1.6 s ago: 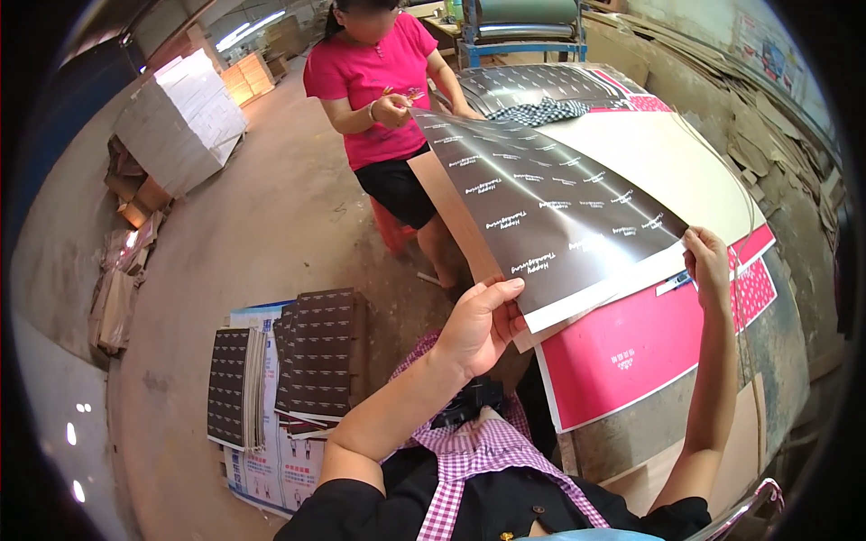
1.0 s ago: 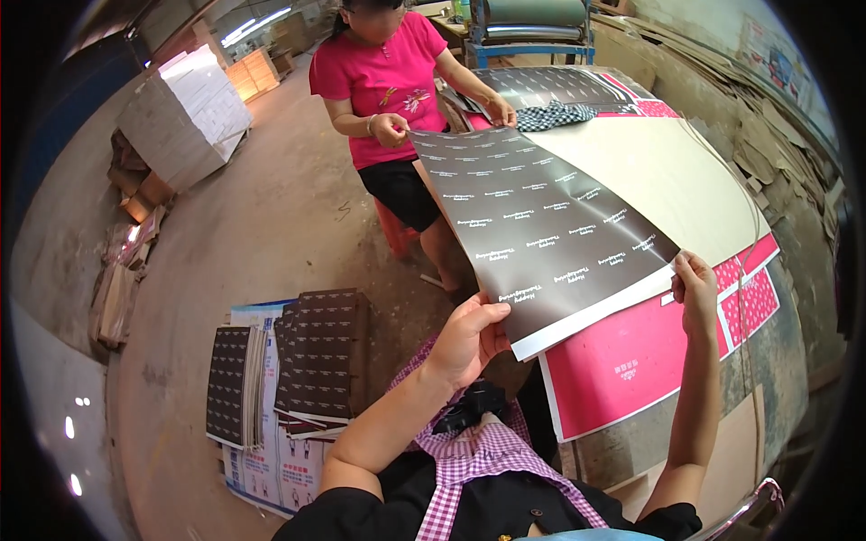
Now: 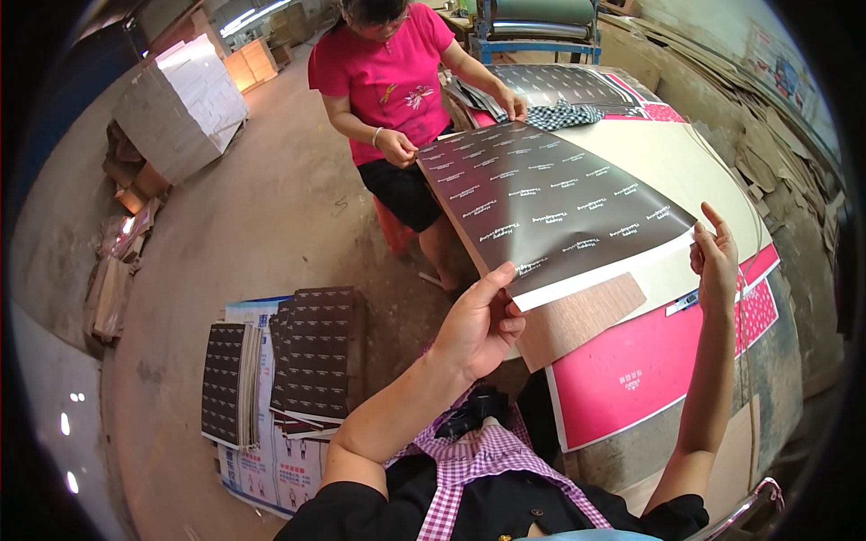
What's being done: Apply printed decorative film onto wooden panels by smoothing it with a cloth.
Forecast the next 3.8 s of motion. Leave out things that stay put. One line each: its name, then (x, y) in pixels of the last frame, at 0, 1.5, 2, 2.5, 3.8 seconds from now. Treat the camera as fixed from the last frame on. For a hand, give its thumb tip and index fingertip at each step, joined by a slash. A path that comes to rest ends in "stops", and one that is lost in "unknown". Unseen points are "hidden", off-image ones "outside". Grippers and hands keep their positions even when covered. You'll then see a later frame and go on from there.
right hand: (700, 223)/(702, 206) (683, 229)/(683, 216) (681, 230)/(681, 217) stops

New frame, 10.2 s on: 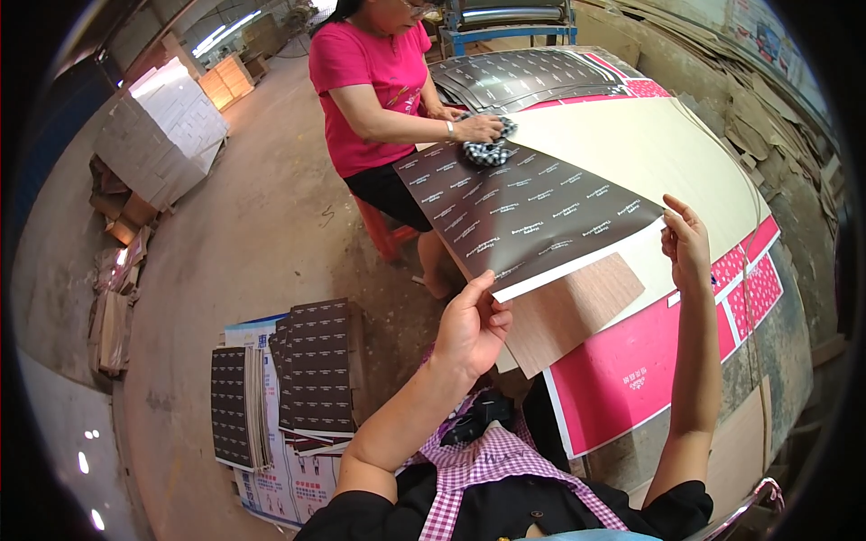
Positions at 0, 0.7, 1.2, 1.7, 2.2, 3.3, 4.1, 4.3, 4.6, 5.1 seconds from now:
brown printed decorative film sheet: (521, 207) (517, 208) (520, 211) (527, 211) (533, 227) (540, 245) (540, 228) (544, 233) (535, 231) (533, 231)
right hand: (668, 212)/(664, 198) (665, 214)/(661, 200) (664, 219)/(660, 204) (667, 215)/(662, 201) (663, 214)/(660, 200) (655, 231)/(651, 218) (655, 238)/(652, 224) (655, 238)/(651, 225) (656, 243)/(652, 230) (649, 266)/(645, 255)

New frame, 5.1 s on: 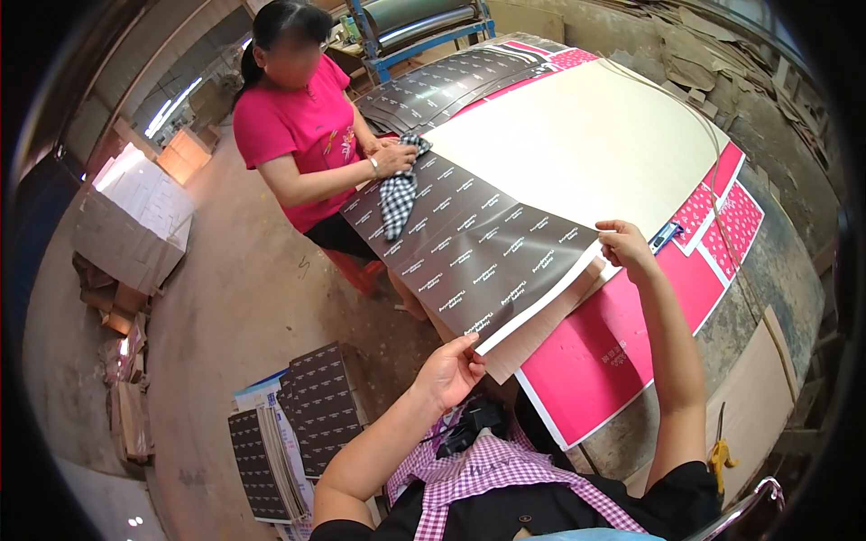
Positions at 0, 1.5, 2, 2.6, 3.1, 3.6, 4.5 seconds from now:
brown printed decorative film sheet: (470, 241) (483, 258) (480, 260) (494, 274) (511, 247) (473, 267) (475, 243)
left hand: (474, 334)/(475, 338) (483, 346)/(485, 352) (486, 350)/(486, 358) (483, 347)/(483, 355) (443, 303)/(450, 306) (477, 330)/(482, 333) (490, 370)/(493, 364)
right hand: (603, 239)/(597, 229) (606, 250)/(601, 247) (605, 258)/(601, 256) (607, 254)/(601, 250) (601, 218)/(595, 205) (603, 241)/(598, 231) (608, 259)/(602, 244)

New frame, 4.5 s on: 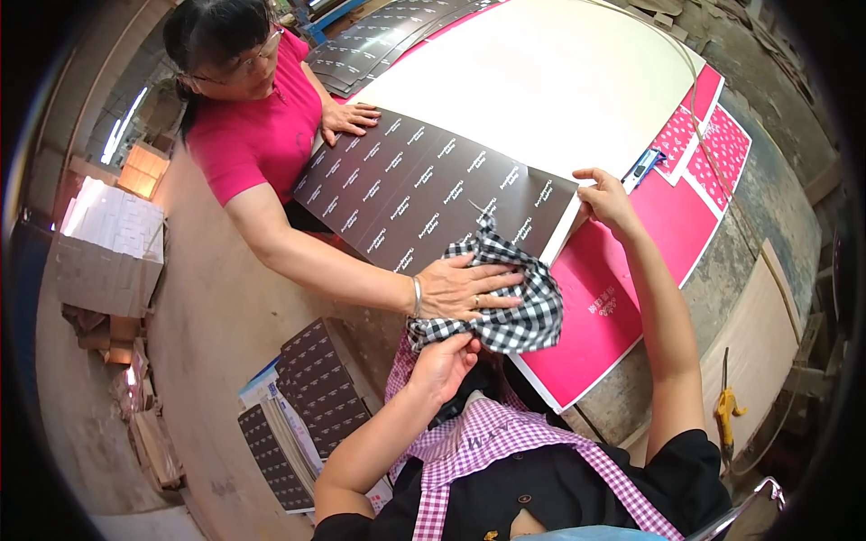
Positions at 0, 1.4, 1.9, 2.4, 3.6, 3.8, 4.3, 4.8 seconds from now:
brown printed decorative film sheet: (430, 196) (459, 256) (439, 205) (440, 231) (420, 209) stops
left hand: (466, 334)/(469, 327) (471, 329)/(469, 330) (485, 372)/(487, 365) (480, 391)/(485, 387) (468, 383)/(473, 380) stops
right hand: (582, 195)/(574, 179) (582, 196)/(575, 184) (584, 198)/(577, 185) (594, 203)/(595, 196) (641, 290)/(649, 280) stops

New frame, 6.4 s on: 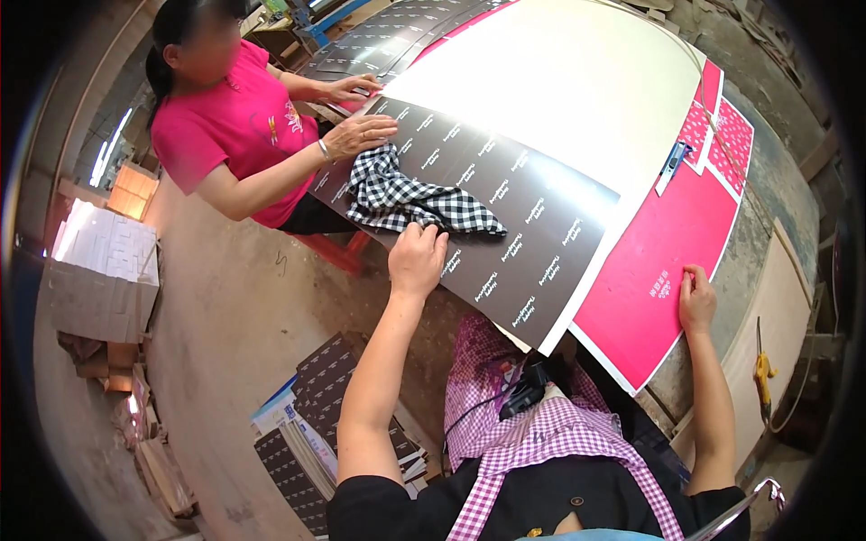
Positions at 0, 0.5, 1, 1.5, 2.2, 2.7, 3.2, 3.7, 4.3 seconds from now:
brown printed decorative film sheet: (480, 196) (480, 196) (480, 196) (480, 196) (481, 194) (478, 198) (475, 203) (475, 204) (484, 214)
black and white checkered cloth: (413, 199) (413, 199) (400, 193) (360, 187) (378, 183) (369, 176) stops
left hand: (445, 237)/(434, 235) (440, 235)/(437, 233) (485, 227)/(485, 195) (397, 221)/(396, 202) (439, 211)/(425, 188) (446, 210)/(429, 186) (439, 217)/(426, 199) (435, 219)/(426, 198) (491, 356)/(489, 344)

